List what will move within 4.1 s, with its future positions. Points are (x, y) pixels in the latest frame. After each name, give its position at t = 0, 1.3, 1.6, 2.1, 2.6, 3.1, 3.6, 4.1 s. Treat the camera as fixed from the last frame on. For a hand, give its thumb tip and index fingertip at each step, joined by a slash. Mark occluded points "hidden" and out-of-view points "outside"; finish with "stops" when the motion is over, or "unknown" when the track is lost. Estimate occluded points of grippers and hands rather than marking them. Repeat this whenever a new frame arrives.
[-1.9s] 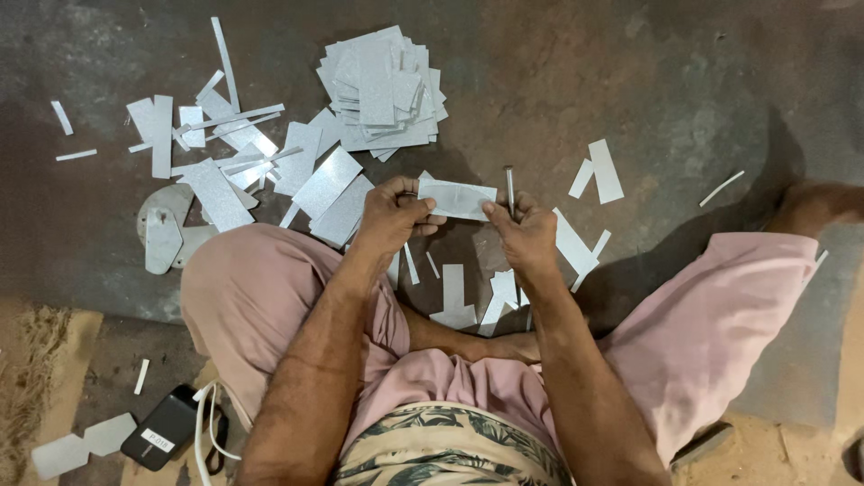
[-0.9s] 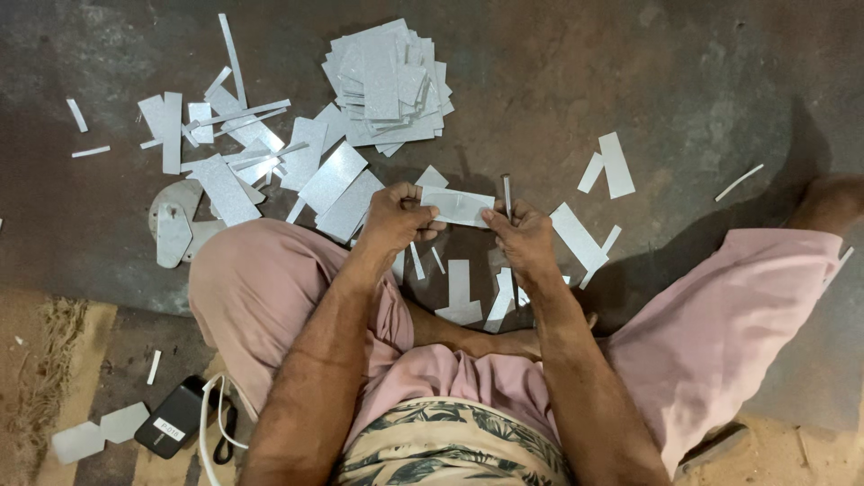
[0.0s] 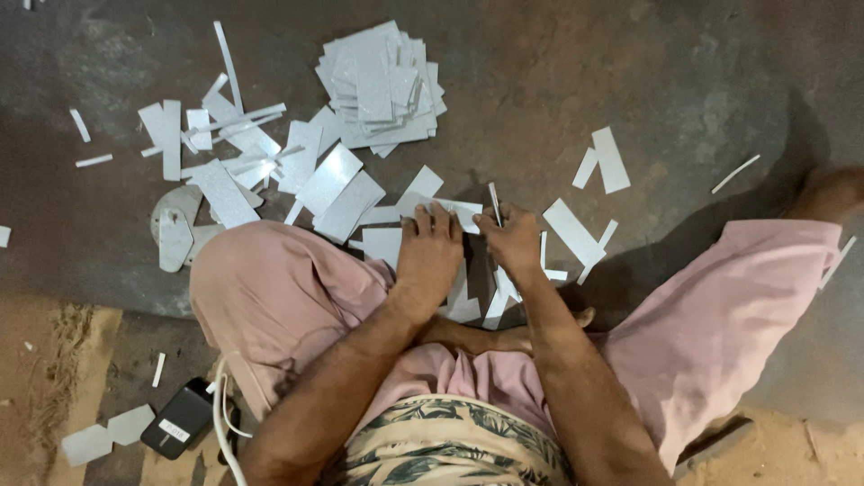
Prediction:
metal scribing tool: (497, 208) (485, 180) (491, 196) (509, 230) (522, 279) (515, 302) (476, 288) (488, 288)
oval metal template: (450, 216) (431, 215) (432, 220) (441, 219) (446, 216) (454, 211) (450, 217) (450, 221)
left hand: (449, 243)/(449, 210) (454, 254)/(453, 221) (456, 255)/(456, 223) (452, 257)/(459, 225) (453, 250)/(458, 218) (441, 212)/(439, 209) (450, 217)/(447, 209) (447, 222)/(436, 210)
right hand: (479, 210)/(490, 217) (442, 198)/(439, 198) (447, 202)/(445, 200) (482, 220)/(480, 221) (488, 239)/(489, 231) (473, 280)/(474, 262) (444, 266)/(443, 245) (457, 258)/(448, 246)

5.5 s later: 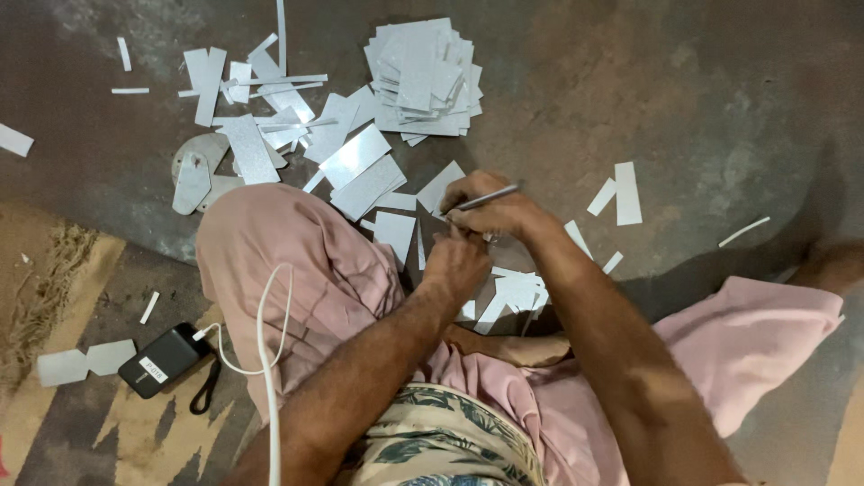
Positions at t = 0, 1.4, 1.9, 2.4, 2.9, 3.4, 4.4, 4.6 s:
metal scribing tool: (482, 200) (461, 156) (510, 186) (533, 277) (524, 310) (470, 294) (557, 220) (477, 218)
oval metal template: hidden (465, 223) (462, 222) (462, 218) (463, 218) (465, 218) (486, 227) hidden
left hand: (474, 261)/(473, 239) (471, 265)/(471, 248) (467, 264)/(468, 240) (459, 260)/(458, 245) (459, 225)/(459, 222) (460, 223)/(457, 211) (458, 219)/(473, 213) (374, 167)/(371, 135)
right hand: (455, 217)/(446, 208) (442, 198)/(439, 197) (463, 201)/(459, 197) (497, 239)/(499, 234) (491, 275)/(494, 267) (445, 268)/(451, 242) (543, 218)/(547, 215) (478, 233)/(491, 209)

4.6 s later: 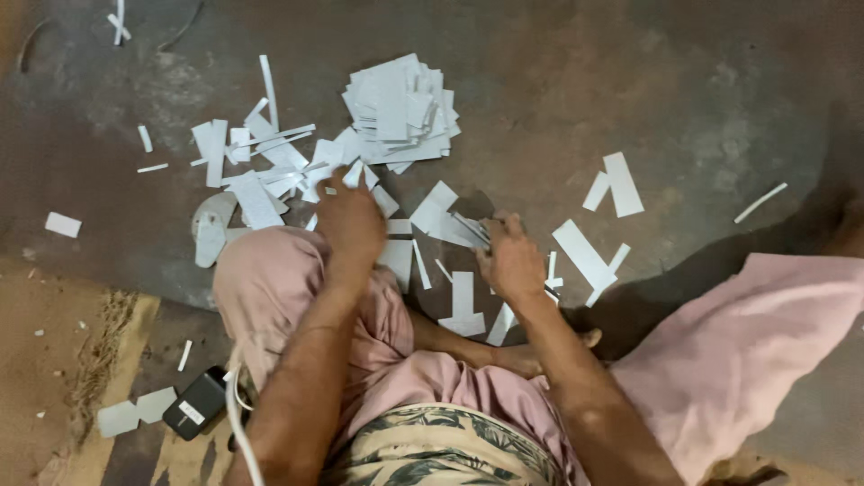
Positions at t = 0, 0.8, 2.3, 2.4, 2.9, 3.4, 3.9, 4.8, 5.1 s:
metal scribing tool: (475, 232) (501, 226) (500, 219) (506, 234) (484, 229) (454, 121) (536, 191) (540, 216) (485, 196)
rectangular metal sheet: (460, 232) (470, 234) (459, 214) (459, 212) (452, 211) (419, 118) (406, 115) stops
rectangular metal sheet: (347, 180) (465, 236) (449, 213) (449, 211) (437, 205) (381, 198) (386, 194) (457, 226) (467, 230)
oval metal template: hidden hidden hidden hidden hidden (506, 251) (506, 251) (479, 236) (470, 231)
left hand: (370, 199)/(363, 170) (452, 238)/(458, 237) (453, 214)/(456, 202) (453, 208)/(456, 188) (444, 192)/(443, 172) (386, 212)/(373, 183) (394, 221)/(373, 196) (442, 209)/(450, 202) (460, 217)/(461, 207)
right hand: (478, 246)/(488, 221) (481, 241)/(486, 239) (478, 227)/(489, 224) (476, 227)/(484, 225) (466, 251)/(471, 237) (440, 153)/(450, 142) (510, 207)/(540, 212) (524, 236)/(533, 239) (470, 217)/(481, 212)

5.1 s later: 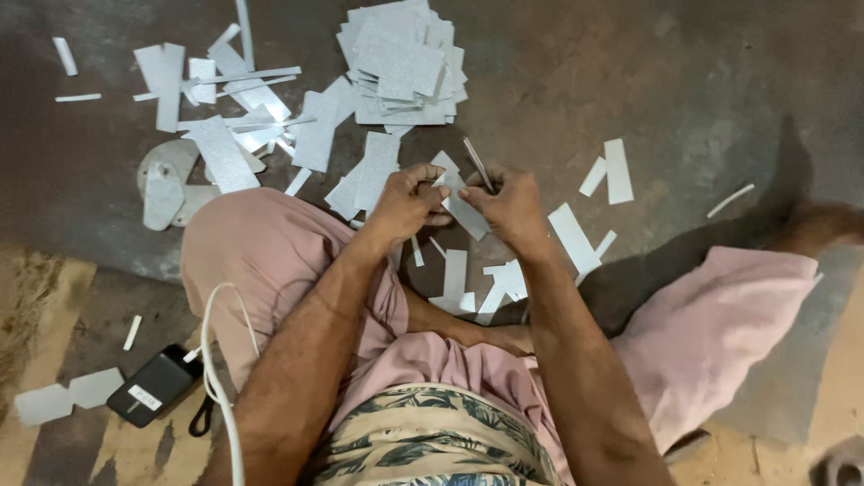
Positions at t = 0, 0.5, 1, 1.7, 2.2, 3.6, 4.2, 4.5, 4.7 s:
metal scribing tool: (481, 169) (512, 187) (514, 192) (503, 198) (497, 201) (507, 197) (528, 269) (519, 264) (519, 253)
rectangular metal sheet: (462, 204) (461, 184) (465, 192) (456, 202) (456, 207) (446, 211) (446, 208) stops
oval metal template: (464, 205) (461, 185) (465, 193) (456, 203) (457, 210) (444, 210) stops
left hand: (450, 188)/(450, 177) (434, 176)/(437, 169) (435, 186)/(439, 180) (431, 195)/(433, 188) (446, 236)/(447, 211) (447, 245)/(455, 211) (444, 242)/(458, 209) (439, 245)/(455, 209) (447, 239)/(468, 203)
right hand: (463, 190)/(473, 185) (487, 198)/(494, 196) (488, 204)/(494, 205) (478, 210)/(486, 209) (474, 212)/(490, 212) (462, 197)/(459, 197) (489, 233)/(487, 227) (486, 230)/(486, 225) (486, 224)/(484, 218)

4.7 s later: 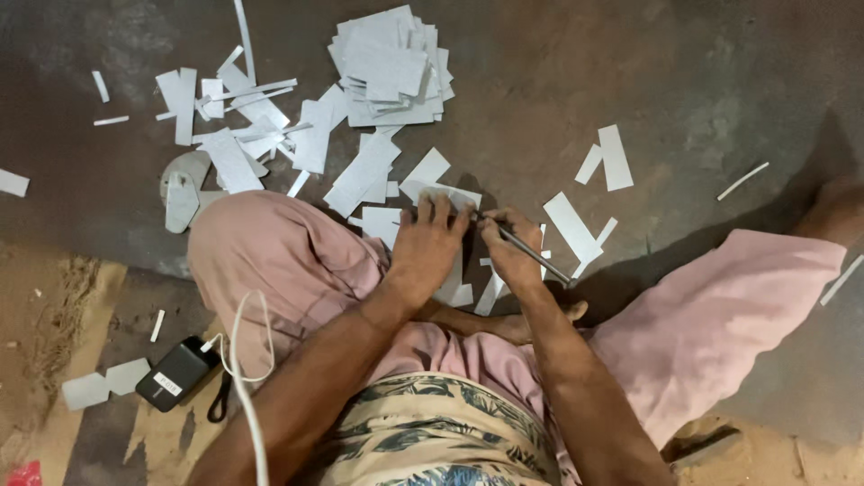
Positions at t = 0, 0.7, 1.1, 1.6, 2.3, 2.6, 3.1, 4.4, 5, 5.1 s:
black power bank with white label: (177, 373) (177, 373) (177, 373) (171, 351) (283, 410) (252, 413) hidden (303, 397) (308, 406) (308, 406)
left hand: (448, 236)/(465, 199) (357, 224)/(361, 220) (370, 173)/(390, 158) (203, 368)/(156, 330) (295, 437)/(280, 357) (370, 223)/(371, 216) (168, 379)/(162, 313) (299, 435)/(297, 388) (331, 253)/(339, 235) (393, 234)/(403, 219)

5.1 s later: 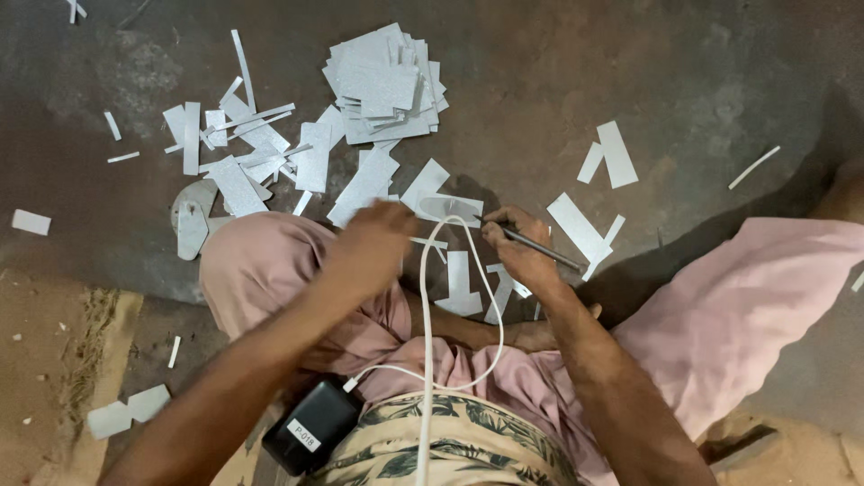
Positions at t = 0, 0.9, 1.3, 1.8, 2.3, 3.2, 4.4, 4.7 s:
metal scribing tool: (531, 243) (495, 195) (521, 221) (529, 274) (512, 295) (508, 276) (470, 186) (443, 180)
rectangular metal sheet: (450, 208) (448, 219) (449, 219) (450, 216) (460, 210) (455, 220) (456, 219) (464, 221)
left hand: (397, 246)/(406, 230) (449, 265)/(459, 238) (444, 264)/(457, 237) (441, 256)/(457, 228) (442, 216)/(440, 214) (441, 215)/(440, 212) (449, 255)/(454, 231) (456, 265)/(459, 244)
right hand: (489, 226)/(490, 220) (448, 202)/(446, 201) (478, 214)/(480, 213) (491, 237)/(494, 231) (468, 265)/(473, 255) (478, 259)/(467, 250) (442, 215)/(434, 211) (437, 215)/(432, 212)

